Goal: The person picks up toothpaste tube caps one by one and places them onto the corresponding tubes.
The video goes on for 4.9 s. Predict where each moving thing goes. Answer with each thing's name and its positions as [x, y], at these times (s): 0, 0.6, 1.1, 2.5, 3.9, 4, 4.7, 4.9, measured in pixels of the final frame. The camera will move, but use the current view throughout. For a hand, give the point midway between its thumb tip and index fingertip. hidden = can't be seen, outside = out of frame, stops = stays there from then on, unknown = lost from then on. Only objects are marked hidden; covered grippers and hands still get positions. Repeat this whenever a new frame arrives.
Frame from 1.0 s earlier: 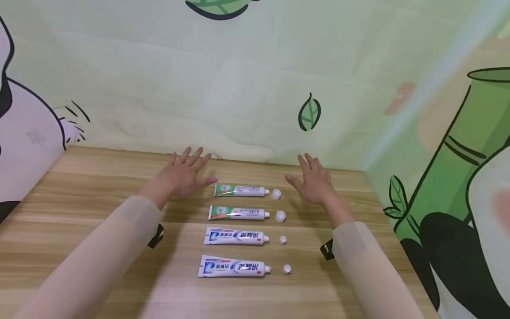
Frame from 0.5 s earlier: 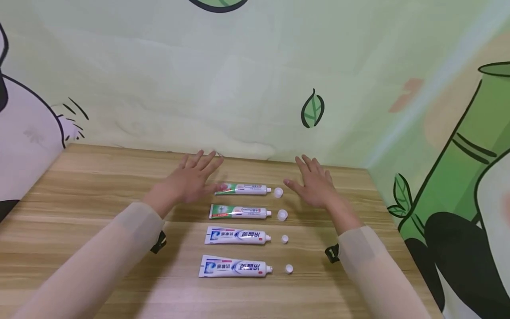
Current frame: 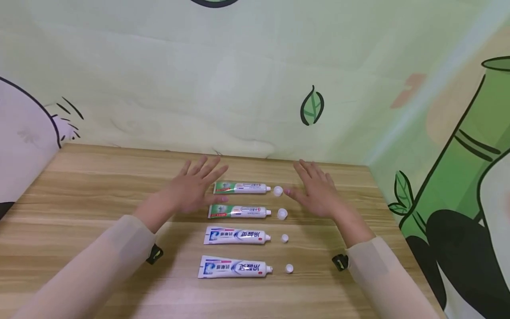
white and blue toothpaste tube: [234, 268] [234, 268] [234, 268] [234, 268] [235, 268] [235, 268] [234, 252] [233, 246]
small white toothpaste cap: [289, 269] [289, 269] [289, 269] [289, 269] [289, 267] [289, 267] [289, 253] [288, 246]
left hand: [228, 179] [237, 195] [243, 208] [236, 262] [236, 259] [235, 259] [234, 246] [231, 241]
right hand: [284, 174] [283, 184] [281, 197] [287, 254] [281, 261] [281, 261] [281, 248] [280, 239]

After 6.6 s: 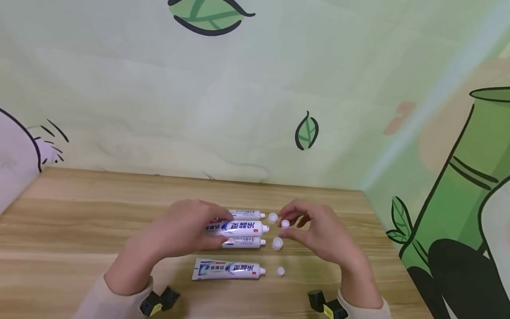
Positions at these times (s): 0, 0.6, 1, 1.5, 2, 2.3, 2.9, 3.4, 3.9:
white and blue toothpaste tube: [229, 229] [233, 218] [234, 214] [235, 211] stops
small white toothpaste cap: [285, 224] [289, 221] [284, 218] [280, 215] stops
left hand: [229, 226] [234, 216] [234, 209] stops

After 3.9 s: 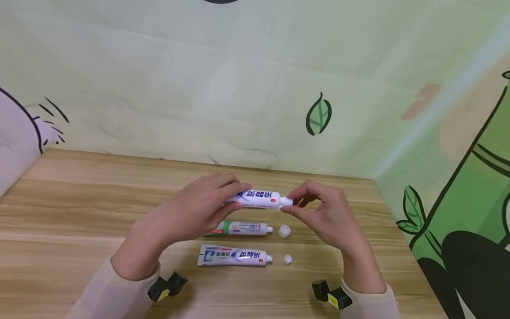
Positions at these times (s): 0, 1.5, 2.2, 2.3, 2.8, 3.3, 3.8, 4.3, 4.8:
right hand: [281, 202] [281, 200] [280, 198] [280, 199] [277, 198] [275, 194] [276, 195] [279, 191] [275, 196]

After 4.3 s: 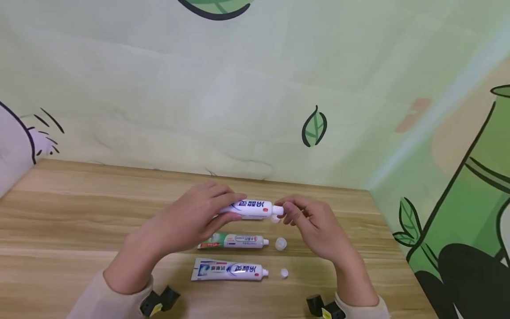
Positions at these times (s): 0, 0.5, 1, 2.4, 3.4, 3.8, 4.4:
right hand: [275, 204] [271, 209] [272, 211] [272, 212] [275, 215] stops

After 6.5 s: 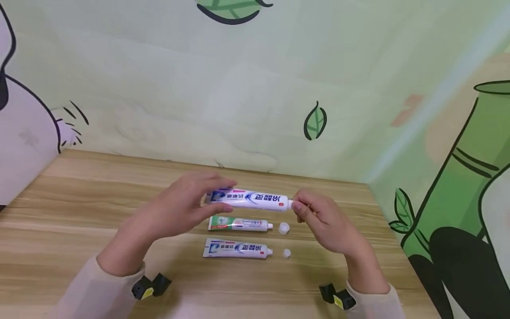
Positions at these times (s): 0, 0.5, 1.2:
white and blue toothpaste tube: [249, 199] [248, 216] [247, 231]
small white toothpaste cap: [292, 204] [290, 220] [288, 236]
left hand: [234, 194] [235, 211] [234, 226]
right hand: [288, 207] [289, 221] [282, 235]

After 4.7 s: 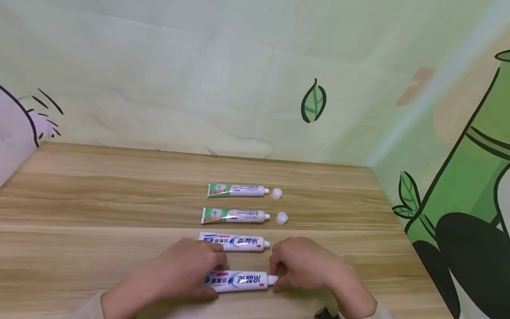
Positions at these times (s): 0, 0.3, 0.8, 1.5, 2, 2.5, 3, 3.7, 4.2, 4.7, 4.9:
white and blue toothpaste tube: [233, 242] [233, 242] [233, 242] [233, 242] [233, 242] [233, 242] [233, 242] [234, 243] [235, 243] [237, 235] [237, 230]
small white toothpaste cap: hidden hidden hidden hidden hidden [285, 244] [285, 244] [285, 243] [287, 240] [290, 236] [293, 230]
left hand: [219, 275] [219, 275] [219, 276] [218, 280] [220, 273] [221, 242] [230, 235] [229, 238] [229, 238] [231, 230] [231, 226]
right hand: [271, 276] [271, 277] [270, 279] [270, 279] [273, 273] [283, 243] [277, 239] [277, 237] [278, 235] [281, 229] [285, 224]

